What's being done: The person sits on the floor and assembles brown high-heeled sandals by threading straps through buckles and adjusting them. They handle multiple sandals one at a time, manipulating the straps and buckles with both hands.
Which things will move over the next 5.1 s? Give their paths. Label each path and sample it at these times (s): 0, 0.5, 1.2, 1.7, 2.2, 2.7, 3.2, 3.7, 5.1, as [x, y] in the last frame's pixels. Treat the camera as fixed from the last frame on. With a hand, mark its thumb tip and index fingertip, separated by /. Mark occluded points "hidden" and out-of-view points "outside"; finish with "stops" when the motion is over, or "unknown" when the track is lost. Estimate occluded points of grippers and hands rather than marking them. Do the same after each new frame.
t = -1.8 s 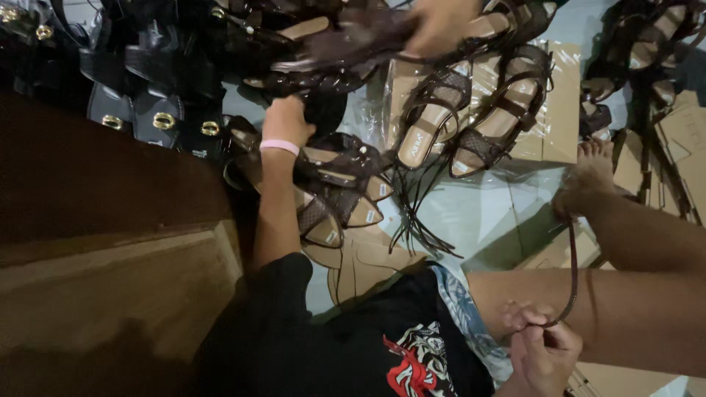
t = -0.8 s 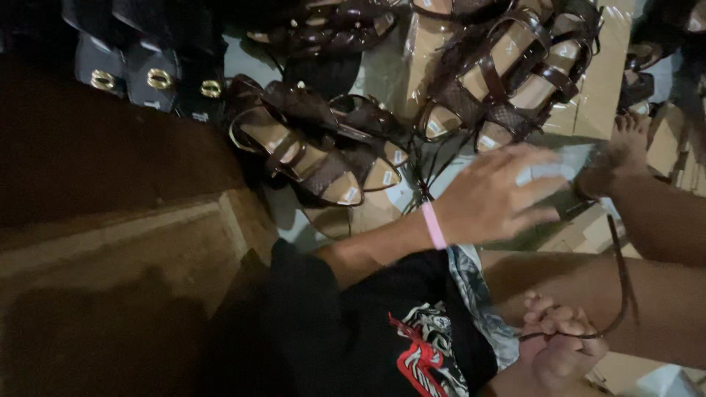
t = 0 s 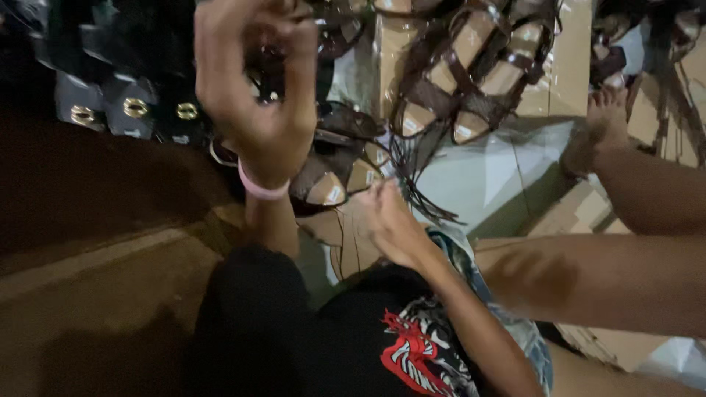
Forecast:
brown pointed-toe heeled sandal: [309, 180] [275, 164] [368, 175] [506, 250] [505, 333] [469, 286] [605, 371] [584, 314] [583, 315]
left hand: [312, 36]/[295, 21] [470, 242]/[473, 229] [531, 340]/[543, 325] [506, 265]/[535, 178] [501, 342]/[557, 300] [493, 365]/[479, 319] outside [576, 326]/[581, 278] [566, 314]/[567, 311]
right hand: [367, 201]/[372, 199] [286, 190]/[266, 161] [393, 216]/[394, 193] [523, 298]/[531, 305] [548, 362]/[573, 383] outside [613, 317]/[584, 287] [645, 356]/[633, 313] [570, 366]/[575, 364]

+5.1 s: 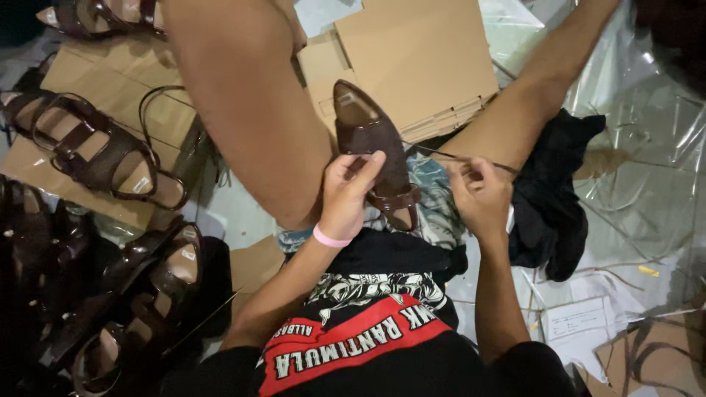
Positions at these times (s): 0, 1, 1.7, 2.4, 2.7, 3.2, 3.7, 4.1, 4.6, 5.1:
brown pointed-toe heeled sandal: [375, 152] [354, 147] [360, 143] [374, 152] [380, 156] [388, 162] [397, 159] [383, 154] stops
thin brown strap: [463, 160] [453, 150] [445, 188] [442, 220] [445, 230] [465, 216] [495, 191] [480, 174] [439, 148] [436, 139]
left hand: [380, 159]/[381, 154] [364, 170]/[362, 166] [375, 173]/[370, 159] [385, 190]/[385, 164] [391, 196]/[393, 174] [399, 198]/[400, 186] [405, 196]/[410, 189] [400, 189]/[399, 181] [398, 189]/[392, 187] [398, 192]/[397, 188]
right hand: [453, 164]/[457, 156] [417, 111]/[402, 122] [399, 165]/[412, 161] [401, 174]/[422, 164] [404, 180]/[423, 172] [412, 182]/[425, 166] [424, 181]/[431, 176] [421, 172]/[424, 162] [420, 163]/[421, 167] [419, 162]/[428, 169]

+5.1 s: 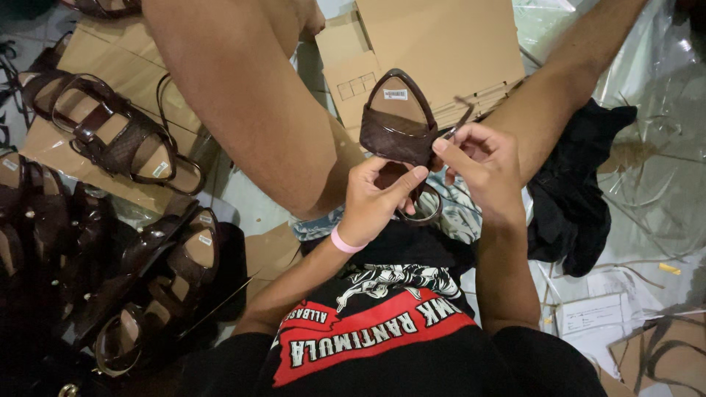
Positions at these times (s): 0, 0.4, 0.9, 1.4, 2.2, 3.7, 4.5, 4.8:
brown pointed-toe heeled sandal: [399, 139] [399, 137] [393, 128] [385, 129] [386, 119] [397, 65] [410, 40] [413, 40]
thin brown strap: [460, 119] [460, 117] [434, 106] [424, 94] [409, 82] [442, 30] [444, 14] [435, 40]
left hand: [419, 174]/[418, 170] [413, 168]/[418, 159] [401, 154]/[407, 149] [405, 153]/[406, 144] [394, 128]/[399, 126] [403, 40]/[402, 38] [392, 20]/[389, 21] [407, 28]/[406, 22]
right hand: [441, 144]/[450, 151] [432, 142]/[442, 150] [416, 154]/[423, 147] [422, 145]/[426, 138] [425, 126]/[415, 98] [488, 56]/[467, 55] [478, 38]/[471, 24] [487, 62]/[464, 74]

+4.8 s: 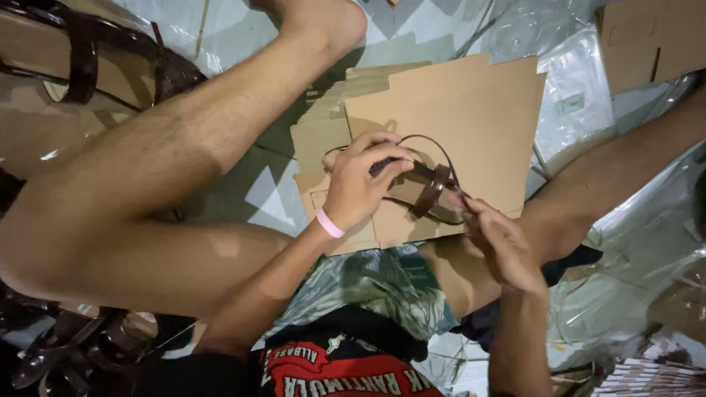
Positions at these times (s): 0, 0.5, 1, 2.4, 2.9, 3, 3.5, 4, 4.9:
thin brown strap: [439, 147] [429, 167] [433, 170] [414, 172] [419, 161] [407, 158] [392, 176] [389, 163] [417, 138]
left hand: [405, 164]/[405, 156] [404, 158]/[405, 151] [406, 152]/[405, 147] [404, 160]/[403, 154] [400, 160]/[398, 157] [398, 159]/[399, 151] [396, 161]/[400, 157] [401, 165]/[400, 159] [395, 171]/[396, 169]
right hand: [480, 212]/[454, 200] [467, 235]/[455, 223] [425, 230]/[427, 219] [380, 193]/[386, 196] [385, 187]/[390, 186] [383, 189]/[387, 191] [384, 223]/[381, 217] [386, 186]/[386, 191] [390, 182]/[401, 181]

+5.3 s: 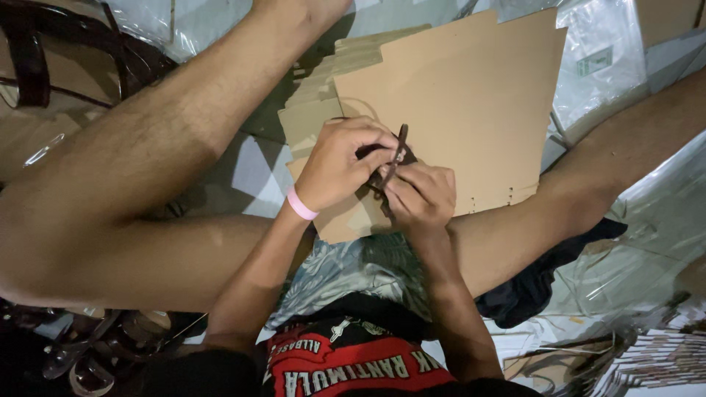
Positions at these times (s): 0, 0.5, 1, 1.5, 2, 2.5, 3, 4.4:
thin brown strap: [399, 143] [398, 123] [382, 161] [383, 165] [442, 169] [463, 160] [492, 152] [495, 176]
left hand: [386, 153]/[394, 149] [378, 146]/[386, 140] [382, 155]/[388, 150] [379, 157]/[386, 151] [386, 146]/[388, 144] [398, 139]/[390, 138] [400, 133]/[389, 139] [405, 169]/[406, 159]
right hand: [384, 179]/[386, 178] [388, 170]/[388, 157] [393, 162]/[416, 146] [403, 156]/[408, 147] [487, 186]/[483, 181] [489, 178]/[505, 166] [421, 170]/[414, 150] [419, 167]/[425, 162]

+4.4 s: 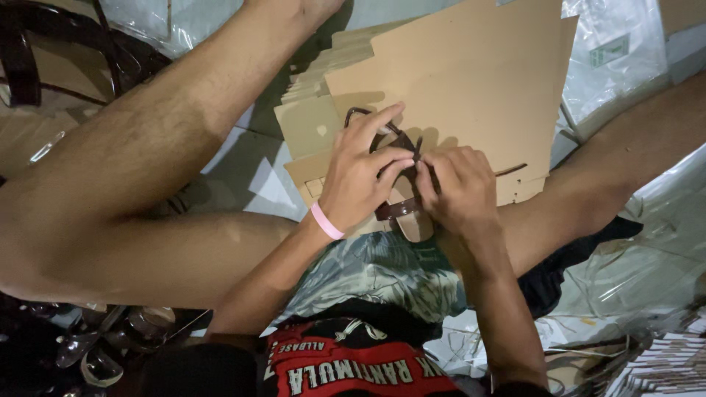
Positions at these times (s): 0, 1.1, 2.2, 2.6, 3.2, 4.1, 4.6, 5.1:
brown pointed-toe heeled sandal: [395, 176] [396, 179] [394, 181] [388, 181] [387, 181] [386, 189] stops
thin brown strap: [499, 173] [485, 183] [465, 186] [432, 183] [482, 200] [479, 189] [476, 190] [472, 189]
left hand: [405, 166]/[405, 155] [403, 141]/[391, 142] [411, 167]/[401, 153] [392, 171]/[400, 154] [401, 168]/[395, 156] [393, 178]/[388, 171] [393, 181]/[386, 174] [380, 165]/[379, 157]
right hand: [420, 164]/[425, 159] [415, 176]/[412, 183] [444, 198]/[433, 190] [413, 177]/[416, 165] [408, 170]/[413, 159] [400, 185]/[405, 178] [403, 185]/[405, 179] [396, 188]/[399, 186]

